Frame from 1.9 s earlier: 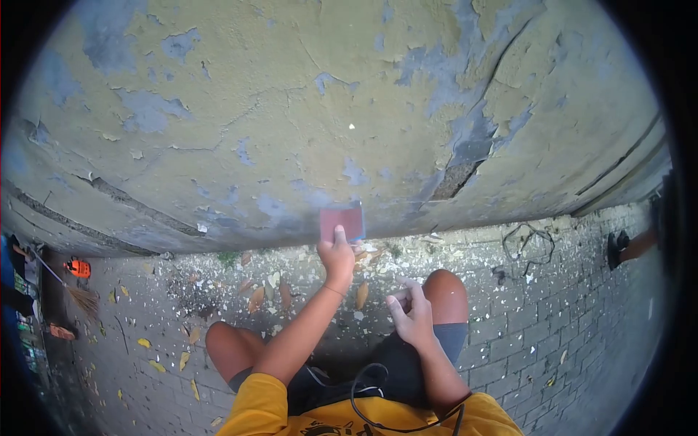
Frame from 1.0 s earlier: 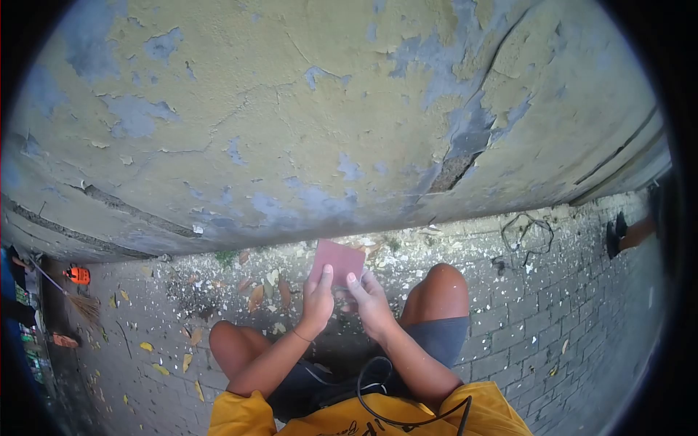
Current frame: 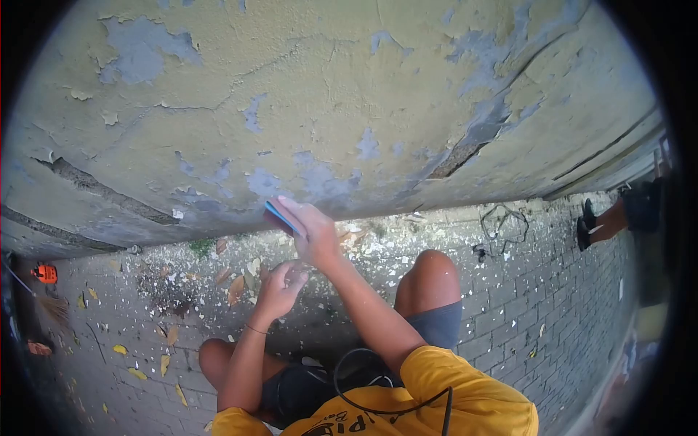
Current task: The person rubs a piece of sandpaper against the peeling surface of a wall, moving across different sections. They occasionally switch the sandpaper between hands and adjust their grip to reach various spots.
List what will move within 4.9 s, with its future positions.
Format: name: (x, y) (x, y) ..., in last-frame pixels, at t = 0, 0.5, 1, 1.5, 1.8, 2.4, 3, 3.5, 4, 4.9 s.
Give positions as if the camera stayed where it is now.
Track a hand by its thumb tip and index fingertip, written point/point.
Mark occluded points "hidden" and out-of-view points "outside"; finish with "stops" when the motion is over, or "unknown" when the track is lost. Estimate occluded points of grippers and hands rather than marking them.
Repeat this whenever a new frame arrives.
folded reddish-brown sandpaper: (284, 217) (378, 181) (331, 184) (399, 172) (394, 158) (387, 152) (365, 151) (400, 137) (357, 143) (437, 119)
left hand: (305, 276)/(299, 263) (311, 301)/(303, 280) (314, 301)/(307, 281) stops
right hand: (294, 215)/(287, 200) (378, 192)/(387, 169) (363, 187)/(358, 162) (404, 176)/(413, 161) (377, 170)/(385, 140) (378, 164)/(391, 134) (375, 157)/(378, 141) (402, 141)/(407, 127) (358, 146)/(362, 131) (438, 121)/(437, 111)

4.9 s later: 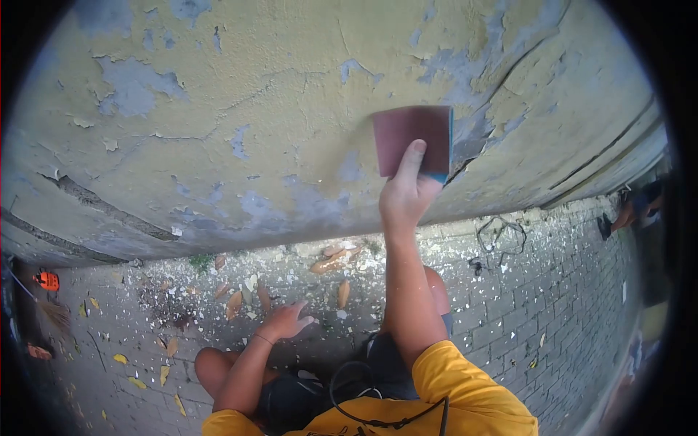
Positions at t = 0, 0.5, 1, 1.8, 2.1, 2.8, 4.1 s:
folded reddish-brown sandpaper: (413, 141) (343, 113) (496, 96) (464, 82) (497, 102) (489, 117) (481, 50)
left hand: (311, 319)/(303, 301) (305, 317)/(297, 298) (306, 314)/(299, 296) (307, 315)/(299, 296) (306, 316)/(297, 296) (305, 314)/(297, 297) (294, 312)/(285, 294)
right hand: (414, 143)/(414, 132) (375, 116)/(368, 83) (489, 94)/(482, 89) (457, 81)/(473, 79) (478, 102)/(490, 98) (475, 128)/(480, 115) (499, 50)/(504, 36)

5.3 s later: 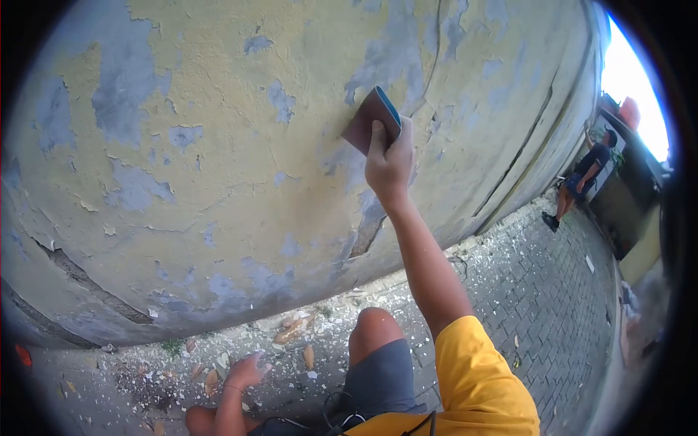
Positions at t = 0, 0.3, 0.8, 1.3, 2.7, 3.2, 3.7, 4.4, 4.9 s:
folded reddish-brown sandpaper: (371, 122) (372, 119) (401, 109) (390, 116) (313, 132) (301, 99) (173, 139) (133, 152) (98, 202)
right hand: (377, 122)/(386, 116) (375, 118)/(384, 111) (402, 106)/(398, 98) (391, 116)/(397, 110) (327, 127)/(337, 120) (301, 94)/(312, 88) (176, 138)/(188, 127) (132, 149)/(143, 139) (102, 198)/(108, 185)

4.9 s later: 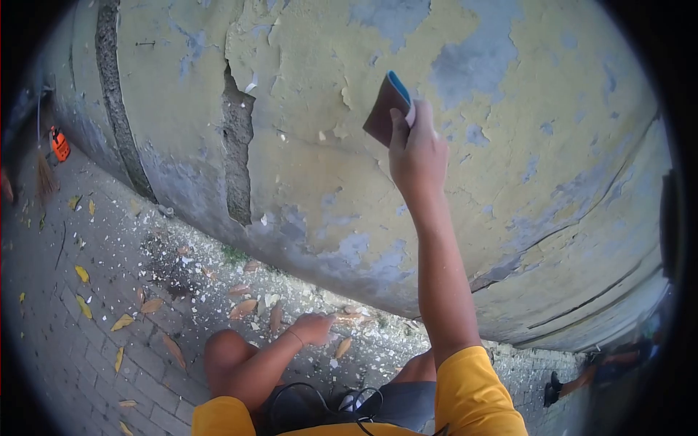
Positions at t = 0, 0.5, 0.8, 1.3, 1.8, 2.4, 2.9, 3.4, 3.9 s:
folded reddish-brown sandpaper: (388, 110) (340, 148) (350, 160) (333, 179) (358, 132) (331, 149) (403, 124) (426, 151) (364, 156)
right hand: (399, 113)/(410, 109) (349, 153)/(357, 147) (354, 155)/(357, 148) (339, 171)/(338, 172) (364, 125)/(359, 137) (355, 127)/(346, 134) (413, 122)/(399, 123) (434, 152)/(436, 161) (379, 146)/(388, 149)

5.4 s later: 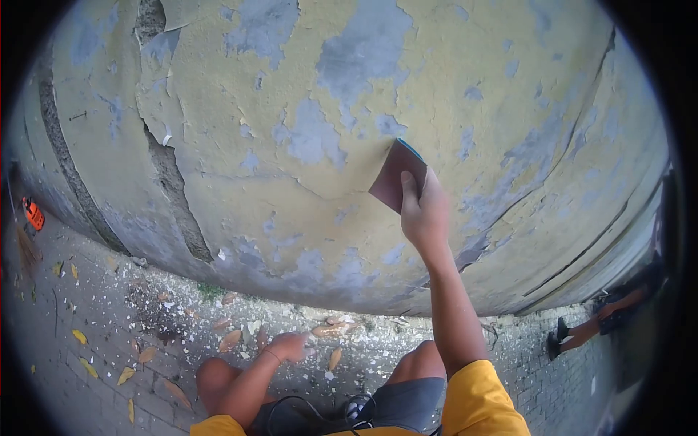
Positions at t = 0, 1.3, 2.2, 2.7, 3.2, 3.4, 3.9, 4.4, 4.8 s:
folded reddish-brown sandpaper: (398, 175) (426, 160) (443, 114) (418, 106) (412, 94) (393, 154) (406, 100) (411, 76) (382, 78)
left hand: (314, 352)/(307, 336) (314, 353)/(309, 334) (316, 354)/(311, 334) (317, 355)/(313, 334) (318, 353)/(310, 336) (318, 353)/(314, 333) (309, 352)/(305, 334) (297, 355)/(290, 336) (307, 351)/(299, 333)
right hand: (406, 173)/(410, 180) (439, 139)/(431, 144) (454, 102)/(440, 117) (422, 105)/(426, 111) (415, 82)/(422, 89) (394, 142)/(403, 142) (414, 88)/(422, 95) (435, 75)/(443, 74) (397, 77)/(374, 44)

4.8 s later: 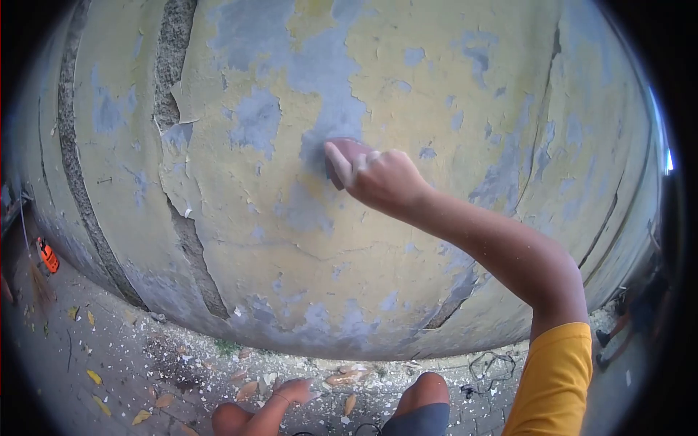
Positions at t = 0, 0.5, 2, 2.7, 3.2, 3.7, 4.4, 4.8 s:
folded reddish-brown sandpaper: (347, 160) (356, 127) hidden (418, 39) (384, 41) (378, 45) (375, 73) (418, 57)
right hand: (358, 157)/(338, 133) (374, 127)/(359, 106) unknown

